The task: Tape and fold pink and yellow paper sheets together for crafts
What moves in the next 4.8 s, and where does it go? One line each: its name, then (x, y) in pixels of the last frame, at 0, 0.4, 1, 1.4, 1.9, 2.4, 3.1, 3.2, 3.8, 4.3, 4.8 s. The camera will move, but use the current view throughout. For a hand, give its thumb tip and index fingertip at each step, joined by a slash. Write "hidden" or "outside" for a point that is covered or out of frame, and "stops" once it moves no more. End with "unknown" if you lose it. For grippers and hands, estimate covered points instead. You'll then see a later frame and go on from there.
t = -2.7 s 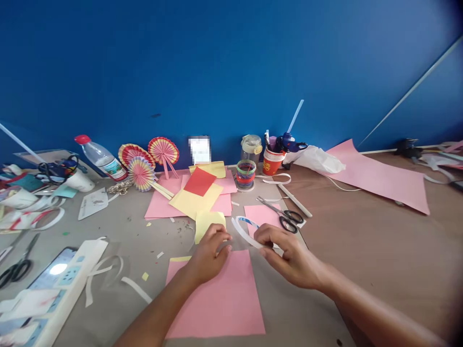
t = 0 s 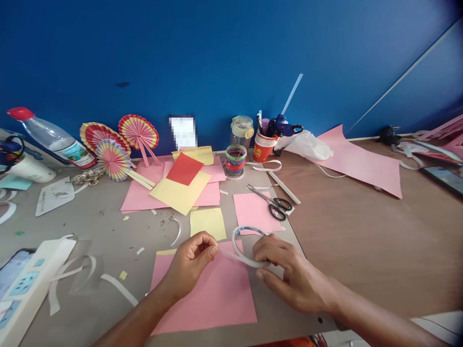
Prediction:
white double-sided tape roll: (250, 246) (244, 242) (242, 234) (240, 233) (241, 231) (241, 232) (236, 227) (236, 227) (261, 207) (256, 206) (257, 207)
short strip of white tape: hidden hidden hidden hidden hidden hidden hidden hidden (205, 232) (224, 242) (226, 245)
left hand: (217, 246)/(213, 255) (215, 244)/(211, 255) (213, 239)/(210, 249) (211, 237)/(211, 248) (211, 240)/(211, 250) (211, 240)/(212, 251) (213, 239)/(212, 249) (214, 239)/(212, 249) (189, 234)/(194, 239) (206, 242)/(211, 249) (213, 242)/(217, 249)
right hand: (261, 267)/(263, 271) (254, 258)/(255, 268) (249, 247)/(251, 250) (246, 249)/(245, 251) (248, 249)/(245, 253) (249, 247)/(241, 252) (248, 246)/(238, 245) (249, 246)/(238, 246) (270, 220)/(266, 224) (259, 222)/(249, 214) (237, 243)/(242, 251)

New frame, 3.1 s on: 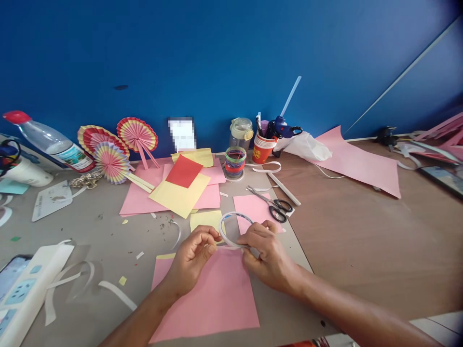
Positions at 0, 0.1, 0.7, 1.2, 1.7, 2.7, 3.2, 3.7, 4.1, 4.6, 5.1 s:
white double-sided tape roll: (237, 229) (237, 230) (261, 209) (256, 208) stops
short strip of white tape: hidden hidden (205, 235) (225, 246) (227, 249) (230, 250) (227, 249) stops
left hand: (214, 243)/(212, 253) (214, 242)/(213, 253) (189, 238)/(194, 243) (207, 247)/(212, 253) (214, 246)/(218, 253) (215, 263)/(220, 262) stops
right hand: (249, 249)/(239, 249) (250, 249)/(239, 249) (271, 223)/(267, 227) (260, 224)/(250, 217) (238, 246)/(243, 254) (239, 246)/(245, 257) (237, 245)/(242, 257) (235, 244)/(240, 257) (236, 245)/(239, 256) stops

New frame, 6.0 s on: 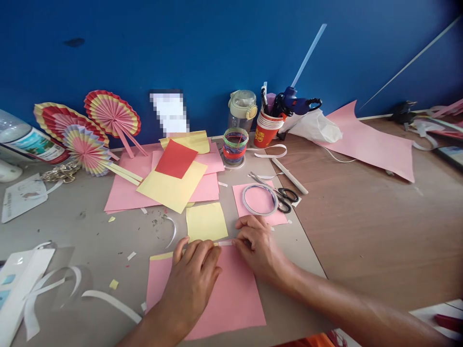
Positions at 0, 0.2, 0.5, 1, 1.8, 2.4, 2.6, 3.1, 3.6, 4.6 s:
large pink sheet with yellow edge: (204, 288) (204, 288) (204, 288) (204, 288) (204, 288) (204, 288) (204, 288) (204, 288) (204, 288) (214, 296)
left hand: (214, 259)/(222, 250) (214, 259)/(222, 250) (215, 259)/(224, 248) (213, 259)/(224, 250) (214, 259)/(224, 249) (213, 260)/(222, 251) (213, 261)/(223, 251) (211, 262)/(222, 252) (212, 262)/(224, 256) (208, 256)/(215, 259)
right hand: (241, 239)/(242, 250) (242, 239)/(242, 249) (242, 239)/(243, 248) (241, 238)/(242, 247) (240, 236)/(240, 243) (237, 235)/(242, 238) (237, 236)/(243, 238) (250, 233)/(257, 239) (249, 242)/(245, 242) (249, 246)/(237, 243)

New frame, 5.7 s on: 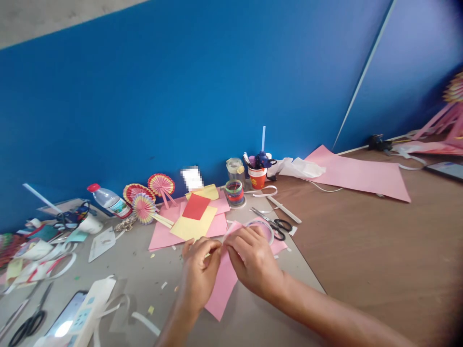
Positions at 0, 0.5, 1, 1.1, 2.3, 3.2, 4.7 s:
large pink sheet with yellow edge: (221, 272) (220, 261) (222, 273) (222, 282) (223, 298) (220, 284) (219, 284)

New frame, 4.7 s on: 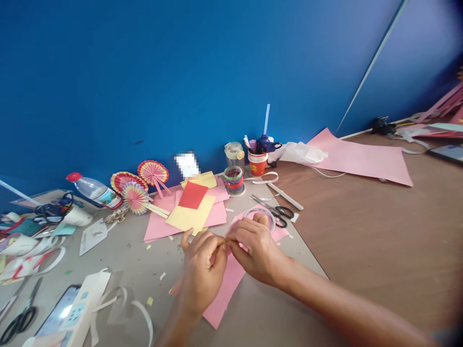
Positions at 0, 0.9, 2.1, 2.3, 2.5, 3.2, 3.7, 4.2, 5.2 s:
large pink sheet with yellow edge: (221, 277) (222, 274) (223, 278) (223, 278) (224, 278) (224, 283) (224, 285) (223, 286) (229, 293)

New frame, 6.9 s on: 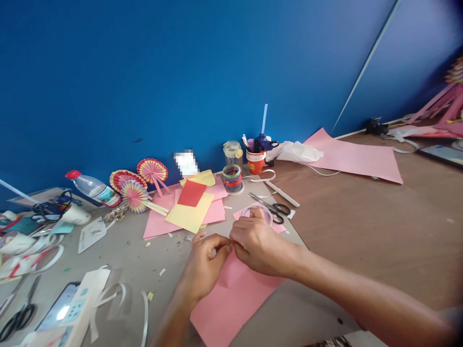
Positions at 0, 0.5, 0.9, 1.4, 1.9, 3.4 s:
large pink sheet with yellow edge: (232, 292) (237, 294) (236, 292) (238, 284) (237, 291) (235, 299)
short strip of white tape: hidden hidden (238, 236) (282, 214) hidden hidden
left hand: (228, 245)/(232, 256) (230, 246)/(232, 254) (227, 245)/(230, 254) (226, 245)/(228, 254) (234, 251)/(235, 261) (231, 254)/(234, 267)
right hand: (239, 241)/(242, 249) (245, 242)/(249, 248) (252, 235)/(252, 240) (292, 213)/(292, 217) (271, 219)/(262, 225) (260, 255)/(257, 252)

